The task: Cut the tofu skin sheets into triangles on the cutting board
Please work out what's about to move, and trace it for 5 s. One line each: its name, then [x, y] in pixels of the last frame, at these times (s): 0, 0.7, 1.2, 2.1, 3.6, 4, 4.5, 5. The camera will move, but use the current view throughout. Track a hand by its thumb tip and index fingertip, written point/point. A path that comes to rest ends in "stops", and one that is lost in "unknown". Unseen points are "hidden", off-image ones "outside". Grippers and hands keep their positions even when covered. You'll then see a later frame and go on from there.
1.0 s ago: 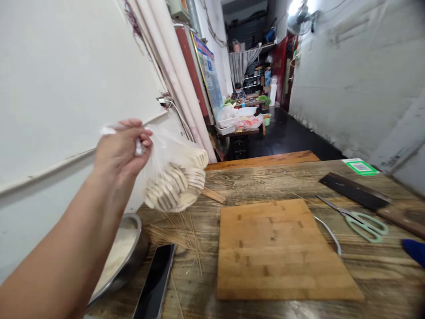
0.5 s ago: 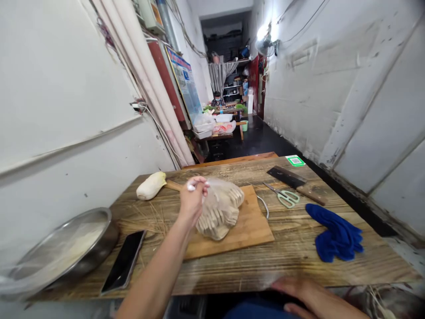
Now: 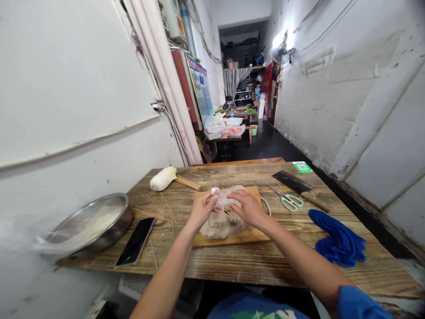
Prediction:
clear plastic bag of tofu sheets: [223, 217] [229, 214] [228, 214] [222, 216] [224, 214] [223, 210] [222, 172] [218, 177]
left hand: [222, 197]/[222, 195] [217, 199]/[219, 197] [220, 203]/[221, 203] [209, 196]/[207, 202] [185, 245]/[189, 239] [182, 206]/[180, 213] [195, 141]/[193, 147] [214, 174]/[214, 175]
right hand: [231, 204]/[226, 198] [223, 202]/[221, 203] [222, 202]/[220, 205] [229, 193]/[229, 199] [269, 213]/[269, 217] [252, 172]/[244, 163] [243, 126]/[242, 127] [238, 167]/[236, 160]

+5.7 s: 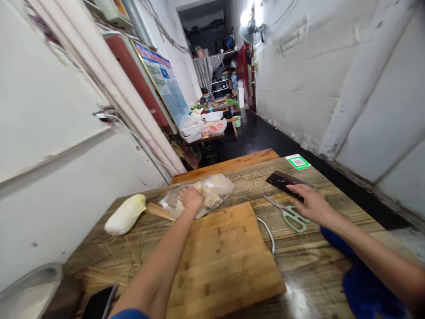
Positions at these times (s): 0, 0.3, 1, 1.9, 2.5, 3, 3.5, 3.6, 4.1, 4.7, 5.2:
dark cleaver with wooden handle: [287, 184] [289, 184] [296, 182] [272, 254] [259, 276] [258, 274] [295, 302] [300, 300] [302, 285] [290, 274] [261, 262]
pale tofu skin sheet: hidden hidden [211, 268] [214, 261] [228, 278] [230, 275] [227, 276] [228, 273] [236, 265] [243, 267] [240, 270]

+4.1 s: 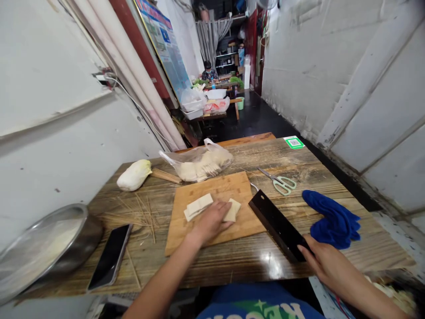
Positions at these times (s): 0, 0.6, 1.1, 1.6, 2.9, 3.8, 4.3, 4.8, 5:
dark cleaver with wooden handle: [281, 227] [273, 219] [251, 211] [247, 210] [242, 210] [279, 190] [271, 203] [247, 215] [246, 220]
pale tofu skin sheet: [232, 210] [237, 213] [235, 213] [233, 213] [233, 210] [239, 184] [235, 182] stops
pale tofu skin sheet: [199, 205] [199, 205] [199, 205] [199, 205] [199, 205] [199, 205] [204, 202] [230, 221] [232, 219]
left hand: [231, 221]/[233, 205] [237, 222]/[234, 206] [236, 227]/[239, 218] [232, 230]/[237, 221] [232, 229]/[236, 220] [241, 187]/[238, 182] [202, 210]/[197, 202] [239, 237]/[227, 218] [232, 238]/[229, 226]
right hand: [300, 245]/[298, 246] [293, 239]/[293, 243] [282, 225]/[279, 228] [272, 215]/[278, 219] [269, 211]/[272, 214] [294, 210]/[293, 208] [287, 221]/[285, 220] [268, 228]/[271, 231] [269, 230]/[273, 232]

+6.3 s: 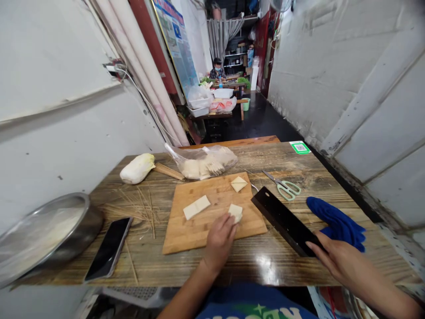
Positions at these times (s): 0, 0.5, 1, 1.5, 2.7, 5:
dark cleaver with wooden handle: [286, 223] [285, 225] [282, 223] [280, 224] [267, 215] hidden
left hand: [234, 226]/[235, 219] [234, 221]/[239, 211] [239, 221]/[246, 201] [242, 224]/[248, 207] [237, 227]/[243, 220] [236, 228]/[243, 220]
right hand: [310, 245]/[310, 245] [307, 245]/[307, 248] [303, 244]/[304, 246] [301, 244]/[303, 249] [290, 232]/[294, 236] unknown

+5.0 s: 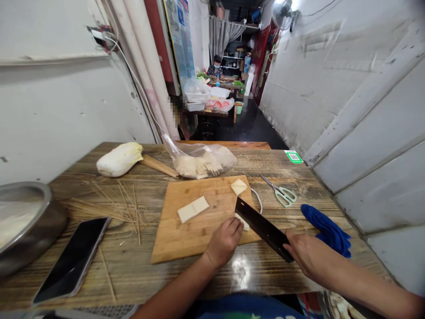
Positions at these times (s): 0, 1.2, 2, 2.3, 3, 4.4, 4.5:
dark cleaver with wooden handle: hidden [255, 194] [254, 210] [263, 217] [225, 219] [269, 219] [268, 220]
pale tofu skin sheet: [242, 222] [222, 193] [225, 182] [218, 182] stops
pale tofu skin sheet: [193, 209] [193, 209] [193, 209] [198, 206] [207, 217] stops
left hand: [240, 233]/[246, 225] [226, 199]/[227, 197] [232, 188]/[234, 179] [199, 211]/[197, 199] [205, 230]/[205, 219] [207, 235]/[205, 218] [206, 236]/[205, 220]

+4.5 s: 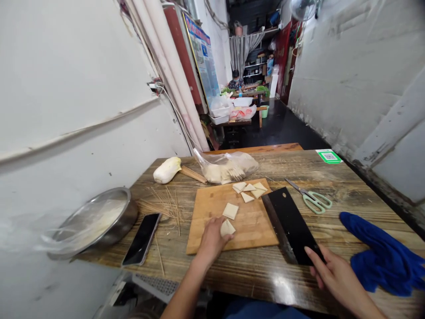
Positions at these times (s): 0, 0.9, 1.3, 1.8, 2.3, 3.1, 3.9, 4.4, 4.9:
dark cleaver with wooden handle: [292, 227] [291, 230] [291, 229] [289, 227] [284, 228] [270, 220] [248, 222] [245, 214] [247, 223]
pale tofu skin sheet: [228, 220] [233, 212] [244, 221] [242, 225] [245, 228] [245, 228] [242, 226] stops
left hand: [230, 237]/[228, 222] [229, 218]/[240, 204] [246, 227]/[241, 203] [239, 225]/[249, 220] [241, 239]/[252, 217] [239, 245]/[246, 234] [246, 252]/[251, 239] [249, 247]/[253, 236] [248, 249]/[252, 237]
right hand: [305, 253]/[307, 257] [306, 253]/[309, 263] [306, 253]/[311, 263] [305, 251]/[309, 261] [305, 247]/[308, 255] [298, 238]/[302, 241] [273, 218]/[283, 223] [269, 212]/[278, 216] [270, 215]/[280, 218]

